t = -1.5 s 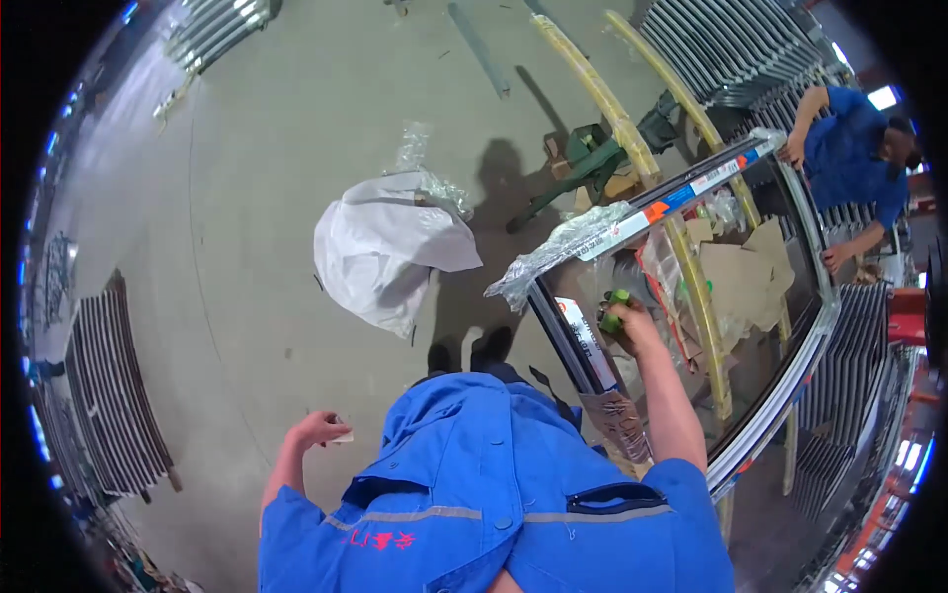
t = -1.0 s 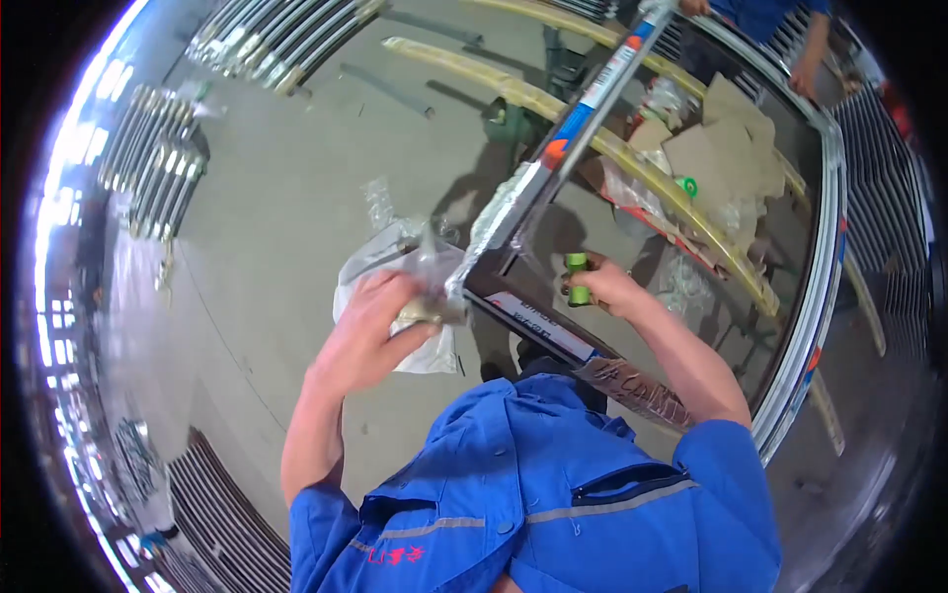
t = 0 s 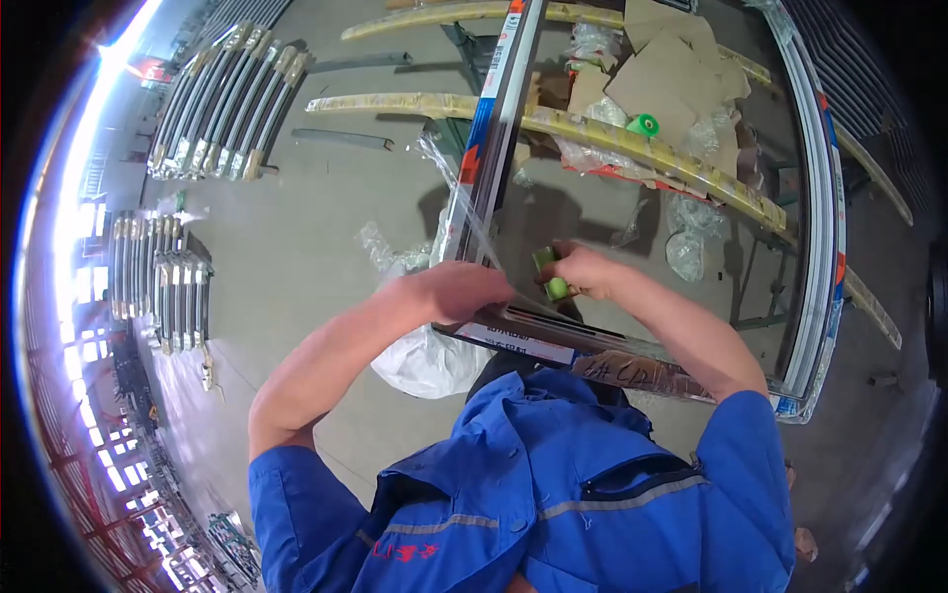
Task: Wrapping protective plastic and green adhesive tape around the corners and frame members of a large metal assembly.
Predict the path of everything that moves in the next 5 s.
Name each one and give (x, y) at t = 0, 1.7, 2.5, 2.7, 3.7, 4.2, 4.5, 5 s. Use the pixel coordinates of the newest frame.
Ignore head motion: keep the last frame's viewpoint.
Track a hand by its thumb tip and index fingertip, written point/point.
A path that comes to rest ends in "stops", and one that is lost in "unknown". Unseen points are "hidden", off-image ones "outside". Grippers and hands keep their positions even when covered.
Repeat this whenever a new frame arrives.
green roll of wrapping film: (551, 274) (430, 336) hidden hidden (533, 279) (528, 276) hidden hidden
strip of clear plastic film: (456, 200) (445, 167) stops
left hand: (477, 306)/(495, 306) (429, 322)/(435, 317) (508, 289)/(521, 273) (511, 289)/(524, 271) (483, 334)/(494, 332) (469, 327)/(455, 312) (530, 285)/(522, 267) (545, 298)/(547, 260)
right hand: (539, 279)/(536, 265) (546, 297)/(546, 286) (546, 306)/(526, 294) (547, 306)/(529, 293) (542, 308)/(521, 250) (540, 306)/(521, 257) (536, 305)/(517, 259) (567, 280)/(538, 260)

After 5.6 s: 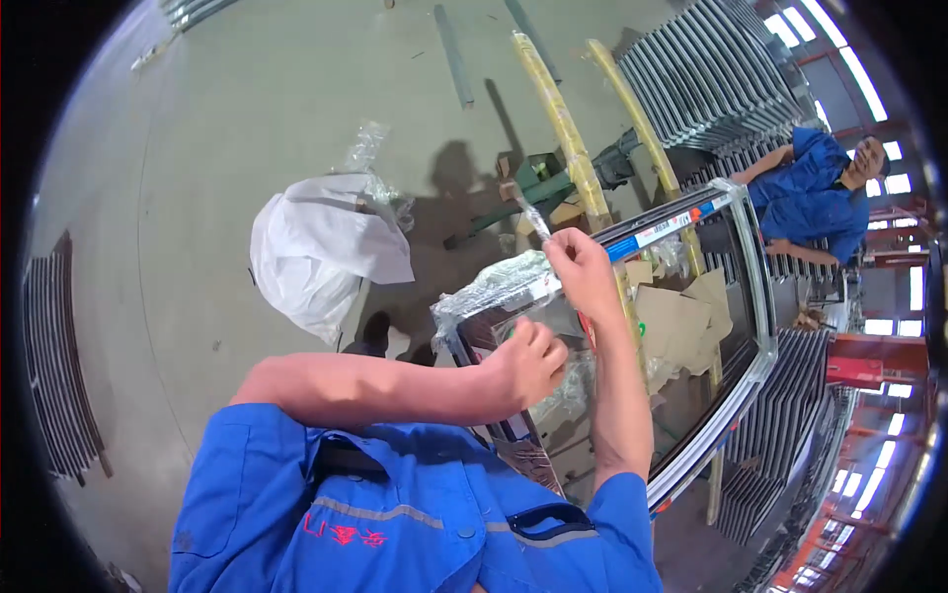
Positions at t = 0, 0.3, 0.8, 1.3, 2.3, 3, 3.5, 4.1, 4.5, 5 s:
green roll of wrapping film: hidden hidden hidden (417, 297) hidden (520, 350) (538, 375) (495, 369) (485, 351) (472, 339)
strip of clear plastic film: (533, 218) (376, 269) (400, 305) hidden hidden hidden hidden hidden hidden hidden
left hand: (539, 377)/(554, 360) (525, 385)/(529, 369) (509, 361)/(524, 339) (408, 322)/(437, 275) (459, 364)/(463, 345) (447, 329)/(455, 311) (519, 395)/(557, 339) (478, 374)/(519, 321) (455, 377)/(490, 308) (452, 376)/(474, 302)
right hand: (550, 248)/(552, 250) (407, 294)/(412, 289) (394, 287)/(394, 276) (574, 272)/(572, 261) (465, 346)/(459, 330) (496, 346)/(490, 337) (524, 351)/(511, 342) (550, 358)/(534, 351) (527, 362)/(517, 353) (520, 368)/(509, 358)

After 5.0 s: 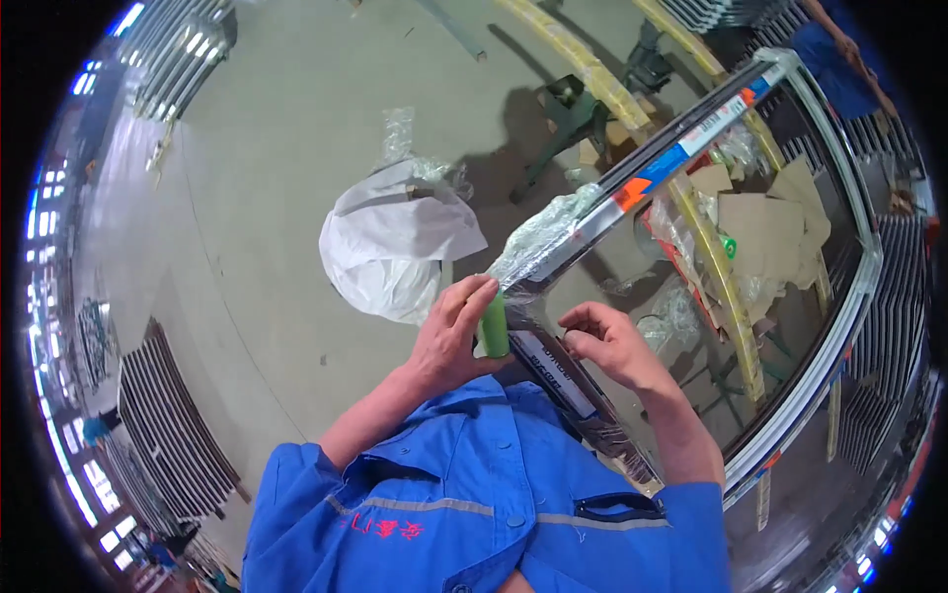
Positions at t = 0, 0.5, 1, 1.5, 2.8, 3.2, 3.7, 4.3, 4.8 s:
crumpled bubble wrap sheet: (447, 176) (447, 176) (447, 176) (445, 176) (350, 218) (324, 267) (356, 319) (406, 333) (400, 315)
left hand: (504, 357)/(496, 281) (432, 335)/(411, 289) (363, 353)/(359, 348) (385, 356)/(378, 352) (289, 205)/(274, 175) (294, 248)/(318, 236) (330, 321)/(348, 312) (340, 330)/(359, 289) (373, 315)/(390, 301)
right hand: (571, 339)/(562, 327) (526, 381)/(528, 352) (398, 253)/(404, 249) (448, 200)/(456, 191) (365, 252)/(363, 227) (346, 319)/(332, 285) (374, 365)/(363, 328) (426, 366)/(423, 336) (494, 362)/(500, 298)

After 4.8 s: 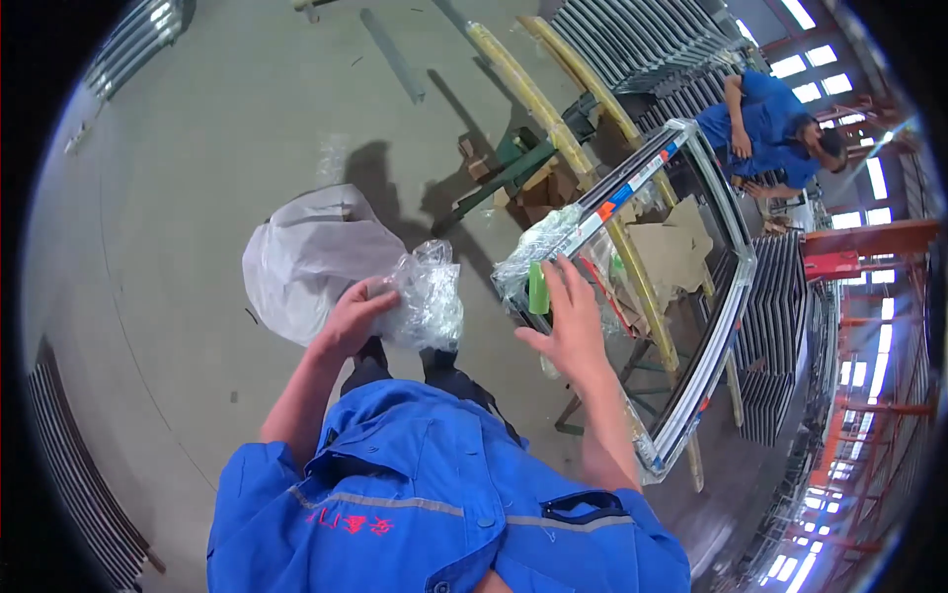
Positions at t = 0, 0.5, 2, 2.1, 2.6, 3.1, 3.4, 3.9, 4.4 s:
green roll of wrapping film: (539, 288) (585, 278) (518, 277) (522, 270) (473, 268) (477, 272) (479, 289) hidden hidden
crumpled bubble wrap sheet: (424, 298) (496, 275) (500, 272) (503, 271) (508, 277) (513, 282) stops
left hand: (398, 297)/(408, 286) (473, 266)/(481, 255) (513, 306)/(495, 268) (529, 304)/(505, 260) (523, 301)/(511, 264) (491, 279)/(492, 272) (490, 284)/(488, 277) (507, 291)/(508, 285) (525, 297)/(511, 273)
right hand: (528, 327)/(549, 267) (571, 303)/(592, 257) (519, 300)/(523, 249) (521, 293)/(526, 244) (473, 284)/(468, 246) (479, 292)/(473, 253) (595, 264)/(593, 258) (558, 288)/(561, 285) (526, 311)/(523, 285)

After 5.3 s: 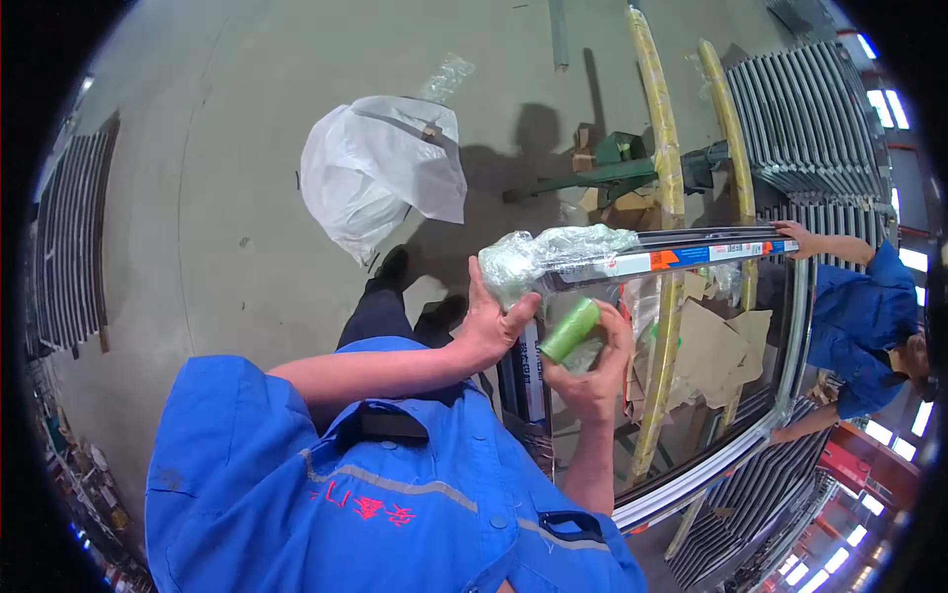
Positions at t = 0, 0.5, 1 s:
green roll of wrapping film: (569, 331) (455, 293) (487, 296)
crumpled bubble wrap sheet: (511, 267) (477, 259) (477, 259)
left hand: (532, 303)/(480, 253) (475, 306)/(488, 287) (491, 294)/(507, 298)
right hand: (552, 353)/(605, 309) (462, 336)/(462, 273) (578, 322)/(579, 311)

